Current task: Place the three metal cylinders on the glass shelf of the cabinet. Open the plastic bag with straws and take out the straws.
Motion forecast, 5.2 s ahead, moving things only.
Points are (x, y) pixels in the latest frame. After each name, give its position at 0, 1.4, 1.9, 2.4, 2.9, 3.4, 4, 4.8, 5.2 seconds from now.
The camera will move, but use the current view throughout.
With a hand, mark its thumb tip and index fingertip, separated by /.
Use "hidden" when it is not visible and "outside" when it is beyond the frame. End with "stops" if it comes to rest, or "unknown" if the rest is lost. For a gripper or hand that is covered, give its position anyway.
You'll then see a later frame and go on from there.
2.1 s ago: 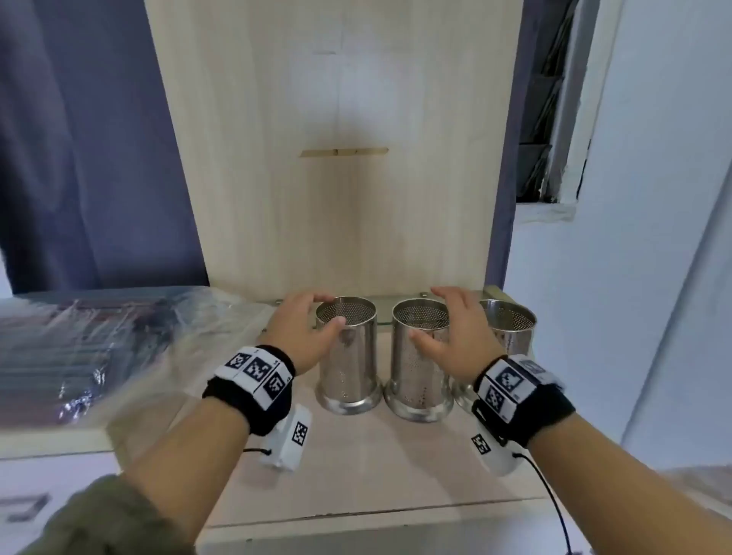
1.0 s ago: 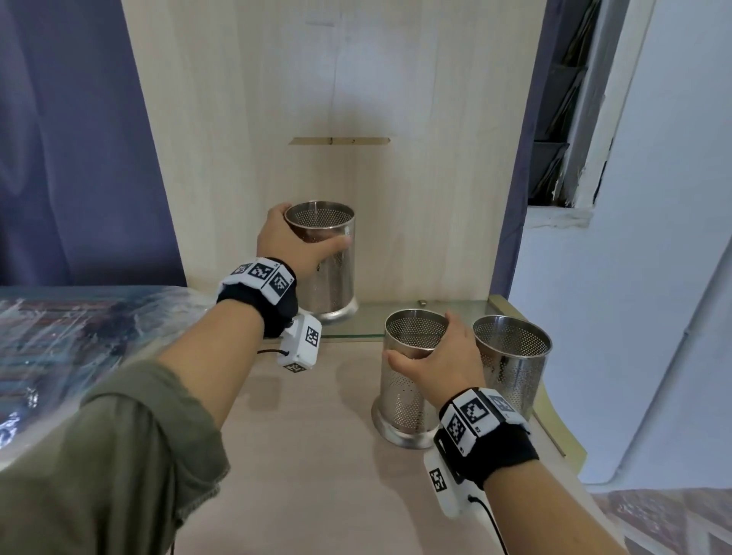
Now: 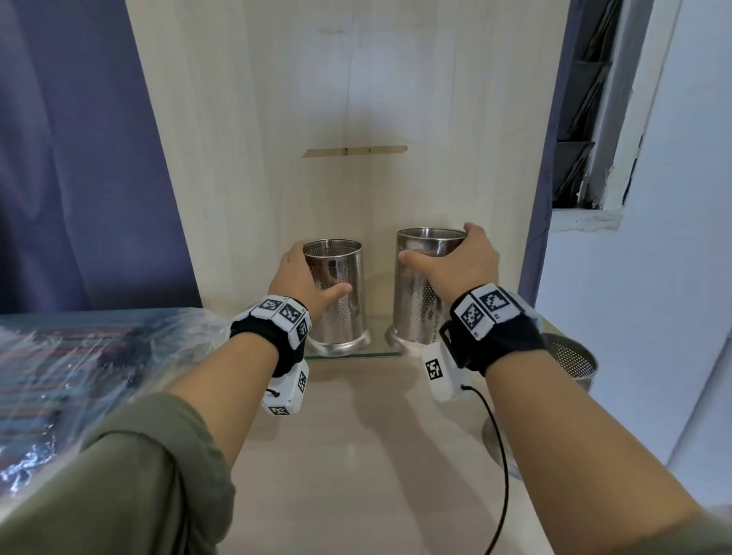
perforated metal cylinder: (336, 296) (297, 378) stops
perforated metal cylinder: (424, 289) (440, 318) stops
perforated metal cylinder: (563, 372) (541, 435) (519, 446) outside stops
clear plastic bag of straws: (80, 383) (31, 391) (12, 394) (147, 344) (207, 408) (336, 393) (367, 400) (372, 388) (388, 403)
left hand: (351, 285)/(310, 246) (218, 433)/(195, 383) (182, 357)/(179, 359) (158, 211)/(177, 221) outside (243, 32)/(297, 89) (363, 182)/(340, 214) (358, 167)/(390, 173) (410, 240)/(432, 199)
right hand: (404, 250)/(462, 226) (489, 352)/(549, 323) (476, 385)/(525, 332) (420, 363)/(472, 282) (247, 239)/(354, 181) (390, 194)/(376, 193) (415, 186)/(398, 196) (386, 141)/(398, 145) (410, 198)/(424, 221)

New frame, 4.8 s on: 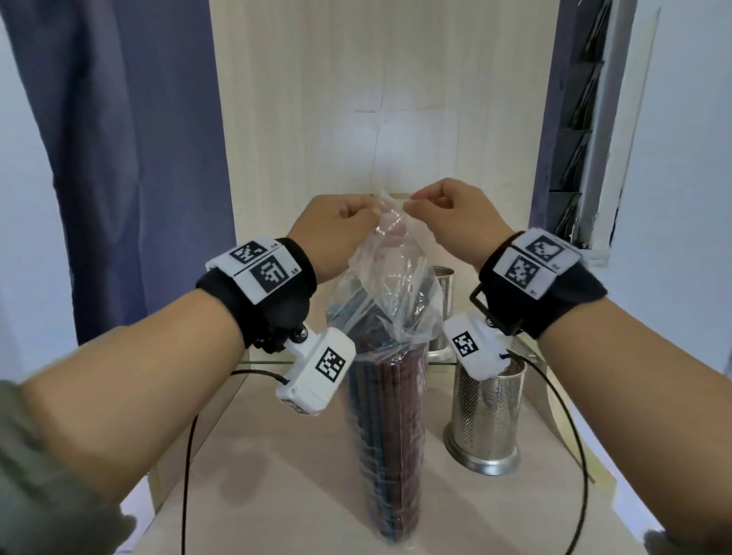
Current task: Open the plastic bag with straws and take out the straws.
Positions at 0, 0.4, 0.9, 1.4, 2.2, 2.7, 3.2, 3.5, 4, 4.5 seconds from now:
clear plastic bag of straws: (387, 383) (401, 397) (398, 401) (397, 400) (415, 390) (415, 395) (406, 412) (401, 410) (407, 406) (396, 409)
left hand: (385, 214)/(405, 218) (417, 261)/(432, 235) (434, 300)/(423, 263) (423, 297)/(419, 280) (419, 292)/(429, 282) (417, 280)/(438, 289) (408, 353)/(385, 263) (387, 368)/(342, 273) (383, 384)/(384, 289) (365, 374)/(345, 372)
right hand: (403, 197)/(411, 199) (417, 233)/(427, 249) (418, 282)/(429, 301) (415, 294)/(429, 290) (460, 286)/(462, 300) (484, 270)/(449, 269) (458, 335)/(481, 258) (445, 369)/(481, 285) (443, 305)/(455, 303) (456, 348)/(460, 313)

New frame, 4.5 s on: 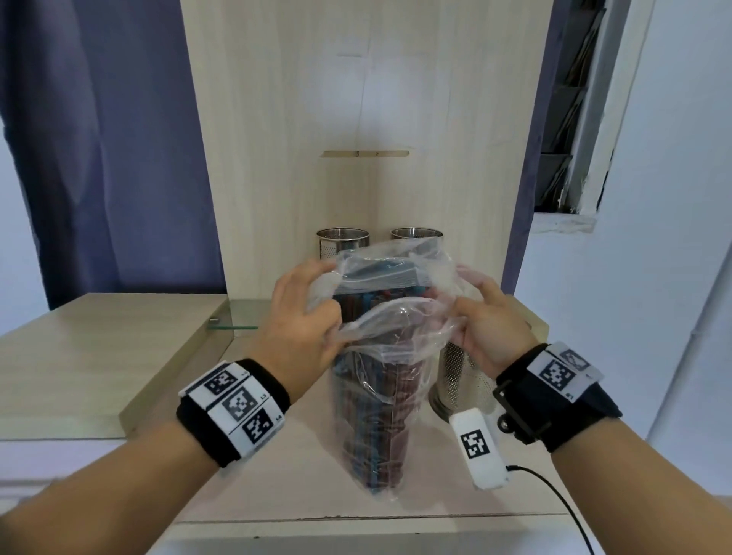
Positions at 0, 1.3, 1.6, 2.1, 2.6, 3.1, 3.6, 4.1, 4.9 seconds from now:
clear plastic bag of straws: (383, 368) (369, 369) (375, 365) (371, 376) (375, 383) (377, 384) (374, 378) (377, 372) (381, 370)
left hand: (352, 334)/(331, 332) (312, 288)/(304, 330) (335, 332)/(325, 260) (333, 359)/(343, 294) (347, 383)/(330, 279) (359, 384)/(347, 290) (351, 369)/(353, 298) (363, 373)/(353, 344) (342, 238)/(369, 255)
right hand: (445, 308)/(449, 273) (438, 318)/(441, 317) (419, 290)/(444, 253) (428, 338)/(402, 328) (421, 303)/(423, 310) (396, 280)/(393, 282) (415, 263)/(400, 262) (398, 360)/(415, 256) (380, 348)/(422, 253)

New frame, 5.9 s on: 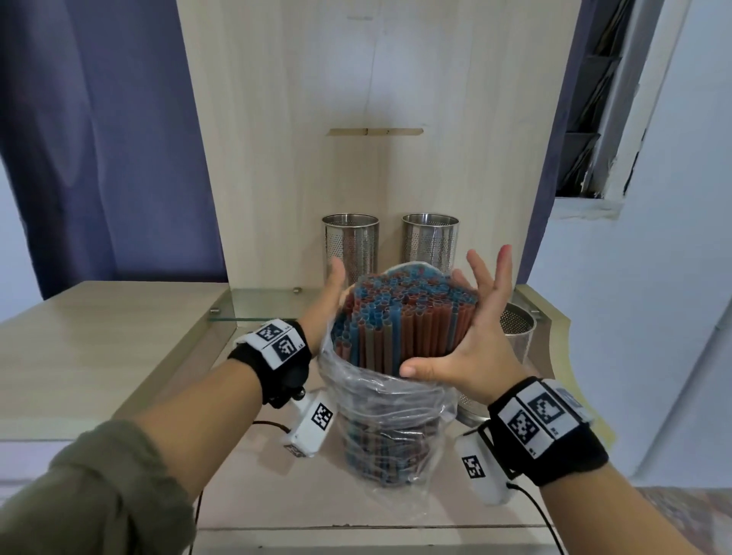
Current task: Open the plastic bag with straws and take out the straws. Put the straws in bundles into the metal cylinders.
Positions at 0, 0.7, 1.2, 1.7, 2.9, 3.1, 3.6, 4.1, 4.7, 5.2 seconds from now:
perforated metal cylinder: (507, 343) (507, 343) (507, 343) (507, 343) (494, 370) (499, 371) (508, 375) (527, 379) stops
clear plastic bag of straws: (392, 380) (376, 380) (336, 378) (312, 377) (329, 385) (331, 383) (342, 390) (348, 395) (342, 402) (342, 402)
bundle of red and blue straws: hidden hidden hidden hidden hidden hidden hidden (382, 365) (400, 368) (417, 359)
left hand: (340, 260)/(358, 265) (379, 406)/(353, 304) (331, 372)/(316, 312) (326, 380)/(335, 298) (328, 443)/(322, 319) (327, 441)/(312, 313) (377, 396)/(373, 346) (387, 389)/(376, 356) (421, 385)/(405, 374) (436, 377)/(454, 332)
right hand: (405, 365)/(501, 242) (377, 356)/(420, 283) (347, 371)/(418, 275) (371, 359)/(403, 302) (473, 350)/(503, 300) (478, 351)/(507, 302) (483, 354)/(512, 304) (497, 360)/(525, 305) stops

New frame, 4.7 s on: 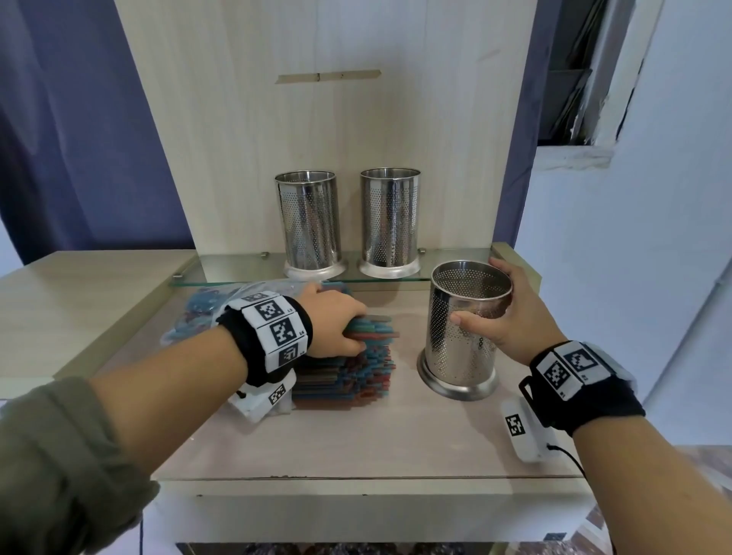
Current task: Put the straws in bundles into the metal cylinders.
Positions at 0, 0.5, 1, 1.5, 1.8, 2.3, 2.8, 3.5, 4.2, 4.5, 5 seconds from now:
perforated metal cylinder: (463, 330) (462, 329) (463, 329) (467, 327) (466, 313) stops
bundle of red and blue straws: (349, 327) (362, 317) (396, 291) (398, 228) (382, 226) (346, 221) (262, 170) (409, 271) (448, 326) (452, 330) (456, 332)
small bundle of mostly red straws: hidden hidden hidden hidden hidden hidden hidden hidden hidden (343, 329) (367, 282)
left hand: (369, 344)/(355, 333) (381, 335)/(402, 289) (430, 300)/(431, 288) (446, 209)/(446, 182) (425, 208)/(424, 183) (387, 186)/(383, 162) (282, 89)/(266, 57) (405, 165)/(410, 75) (327, 351)/(324, 316) (336, 339)/(336, 315) (390, 290)/(381, 280)
right hand: (451, 318)/(489, 261) (453, 320)/(488, 262) (450, 320)/(488, 262) (444, 313)/(490, 255) (409, 339)/(431, 270) (354, 353)/(408, 309) (345, 332)/(372, 254) (373, 308)/(385, 299) (405, 348)/(417, 348) (410, 350)/(419, 351) (412, 347)/(421, 350)

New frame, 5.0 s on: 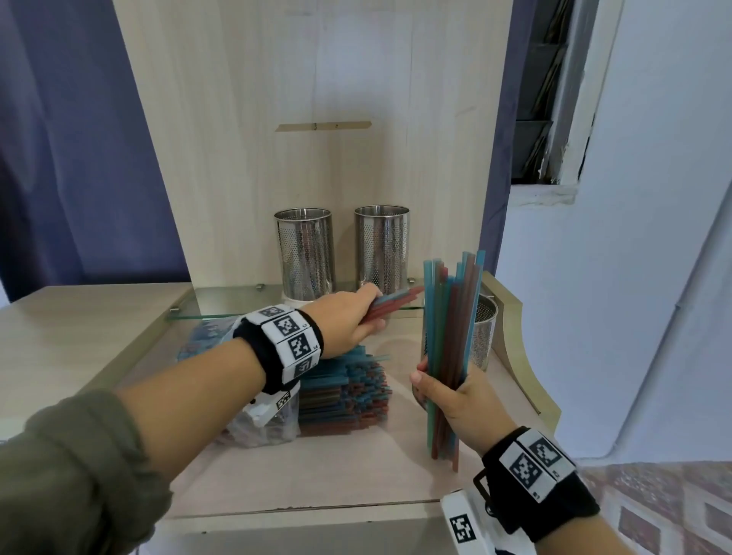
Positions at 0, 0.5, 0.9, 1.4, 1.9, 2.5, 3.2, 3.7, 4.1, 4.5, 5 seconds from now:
perforated metal cylinder: (480, 335) (480, 335) (480, 335) (480, 335) (480, 335) (480, 335) (480, 335) (469, 348) (454, 348) (450, 351) (452, 360)
bundle of red and blue straws: (450, 357) (454, 357) (443, 354) (450, 305) (439, 332) (450, 359) (546, 267) (524, 229) (473, 279) (462, 290) (459, 292)
small bundle of mostly red straws: (366, 312) (378, 259) (346, 227) (384, 283) (415, 322) (435, 358) (522, 264) (510, 223) (460, 279) (444, 289) (442, 289)
left hand: (387, 320)/(379, 310) (414, 249)/(412, 252) (372, 197)/(372, 202) (408, 221)/(416, 231) (439, 249)/(449, 245) (479, 298)/(480, 208) (435, 322)/(425, 272) (477, 345)/(449, 288) (465, 363)/(450, 300) (469, 362)/(455, 302) (471, 361)/(454, 299)
right hand: (410, 373)/(418, 375) (417, 372)/(422, 373) (406, 370)/(412, 367) (407, 341)/(405, 314) (399, 371)/(406, 359) (414, 388)/(418, 380) (493, 295)/(494, 279) (488, 229)/(485, 227) (441, 300)/(436, 294) (452, 285)/(443, 267) (463, 265)/(506, 219)

